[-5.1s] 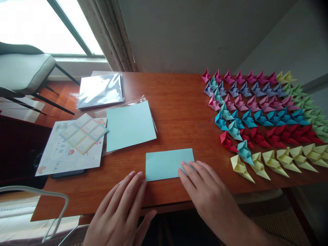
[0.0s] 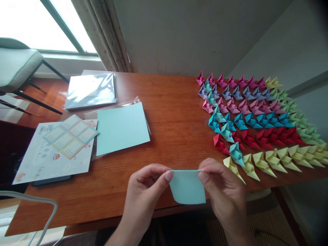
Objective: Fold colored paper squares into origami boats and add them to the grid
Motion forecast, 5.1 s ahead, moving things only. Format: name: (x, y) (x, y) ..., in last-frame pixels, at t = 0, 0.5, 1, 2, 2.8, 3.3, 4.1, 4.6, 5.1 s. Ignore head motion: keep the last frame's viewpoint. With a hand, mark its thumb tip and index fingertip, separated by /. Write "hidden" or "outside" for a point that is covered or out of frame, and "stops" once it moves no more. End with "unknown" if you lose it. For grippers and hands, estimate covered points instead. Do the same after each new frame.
light blue folded paper: (187, 187) (185, 186) (189, 174) (183, 181) (182, 184) (179, 190) (172, 171) (172, 171) (170, 174)
left hand: (173, 174)/(170, 176) (175, 173)/(173, 176) (177, 178)/(177, 186) (170, 167)/(167, 173) (167, 170)/(169, 162) (163, 182)/(170, 187) (159, 175)/(167, 161) (163, 176)/(169, 159) (157, 175)/(168, 161)
right hand: (200, 174)/(200, 176) (200, 172)/(201, 174) (207, 164)/(209, 168) (197, 171)/(197, 175) (191, 174)/(192, 181) (192, 179)/(194, 184) (189, 163)/(192, 163) (191, 164)/(190, 164) (186, 188)/(178, 184)

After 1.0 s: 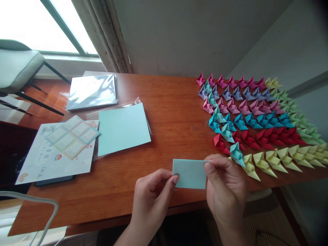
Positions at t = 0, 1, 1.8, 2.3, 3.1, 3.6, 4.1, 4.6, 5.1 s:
light blue folded paper: (190, 174) (184, 181) (183, 184) (180, 190) (172, 172) (173, 171) (171, 174) stops
left hand: (178, 178)/(178, 186) (171, 167)/(169, 173) (169, 171)/(170, 163) (165, 182)/(171, 187) (160, 176)/(168, 162) (164, 176)/(170, 159) (158, 175)/(169, 161) stops
right hand: (208, 164)/(210, 168) (198, 171)/(198, 175) (192, 174)/(193, 181) (193, 179)/(195, 184) (190, 163)/(193, 163) (191, 164)/(191, 164) (187, 188)/(179, 184) stops

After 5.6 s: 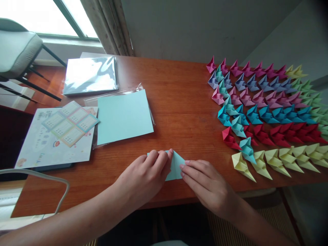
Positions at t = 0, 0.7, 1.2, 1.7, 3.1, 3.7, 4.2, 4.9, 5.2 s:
light blue folded paper: (174, 167) (175, 163) (177, 167) (177, 166) (171, 176) (179, 167) (177, 158) (175, 159) (175, 160)
left hand: (162, 166)/(172, 151) (166, 182)/(176, 169) (170, 184)/(177, 166) (172, 182)/(176, 166) (184, 183)/(181, 188) (169, 167)/(169, 169) (162, 160)/(171, 146) stops
right hand: (191, 181)/(180, 177) (188, 180)/(181, 177) (177, 151)/(181, 154) (174, 147)/(184, 153) (176, 213)/(166, 213) (199, 159)/(199, 144) (196, 151)/(194, 142) (189, 169)/(181, 162) (187, 171)/(179, 164)

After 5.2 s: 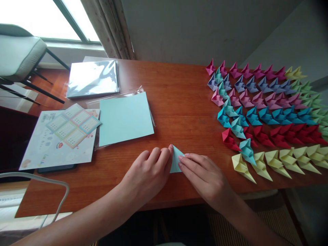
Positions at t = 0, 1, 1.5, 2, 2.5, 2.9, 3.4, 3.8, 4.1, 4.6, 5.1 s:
left hand: (163, 161)/(172, 147) (168, 167)/(175, 157) (168, 166)/(176, 155) (169, 175)/(175, 167) (167, 181)/(175, 168) (169, 178)/(175, 167) (168, 180)/(176, 165) stops
right hand: (187, 172)/(179, 166) (186, 173)/(178, 167) (186, 172)/(177, 168) (186, 173)/(177, 167) (186, 173)/(176, 168) (186, 173)/(178, 167) (186, 152)/(181, 151) (174, 143)/(179, 146) (174, 142)/(179, 145) (178, 149)/(187, 149) (208, 169)/(207, 169)

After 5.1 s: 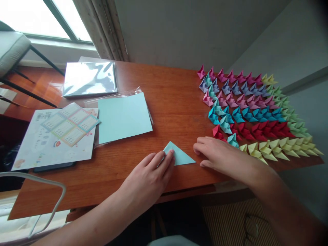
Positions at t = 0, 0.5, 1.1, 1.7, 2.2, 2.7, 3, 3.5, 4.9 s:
light blue folded paper: (176, 156) (176, 162) (184, 146) (184, 137) (183, 141) (181, 140) (183, 143) (186, 142) (184, 159)
left hand: (166, 173)/(174, 159) (169, 155)/(173, 142) (176, 138)/(174, 144) (184, 148)/(183, 128) (188, 150)/(182, 133) (187, 147)/(184, 133) (186, 150)/(186, 135) (185, 151)/(184, 129) (186, 154)/(185, 145)
right hand: (202, 162)/(201, 161) (194, 157)/(194, 161) (190, 158)/(183, 149) (194, 156)/(186, 152) (192, 155)/(188, 150) (185, 155)/(182, 149) (186, 158)/(185, 149) (189, 147)/(188, 134) (191, 147)/(188, 144)

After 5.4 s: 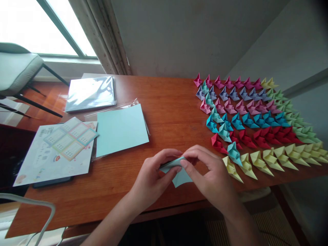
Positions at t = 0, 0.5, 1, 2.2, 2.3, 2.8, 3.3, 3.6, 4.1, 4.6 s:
light blue folded paper: (179, 173) (181, 176) (172, 156) (185, 173) (186, 175) (183, 179) (181, 177) (177, 173) (179, 168) (179, 167)
left hand: (182, 167)/(181, 158) (182, 166)/(181, 172) (167, 149)/(165, 153) (177, 161)/(178, 165) (178, 162)/(179, 166) (181, 166)/(174, 178) (180, 164)/(177, 174) (177, 160)/(176, 168) (170, 169)/(178, 165) (175, 175)/(178, 168)
right hand: (183, 160)/(182, 164) (181, 157)/(181, 162) (174, 168)/(172, 168) (189, 154)/(187, 158) (188, 155)/(186, 159) (185, 155)/(183, 166) (183, 160)/(185, 168) (184, 160)/(185, 169) (183, 161)/(184, 166) (192, 163)/(187, 162)

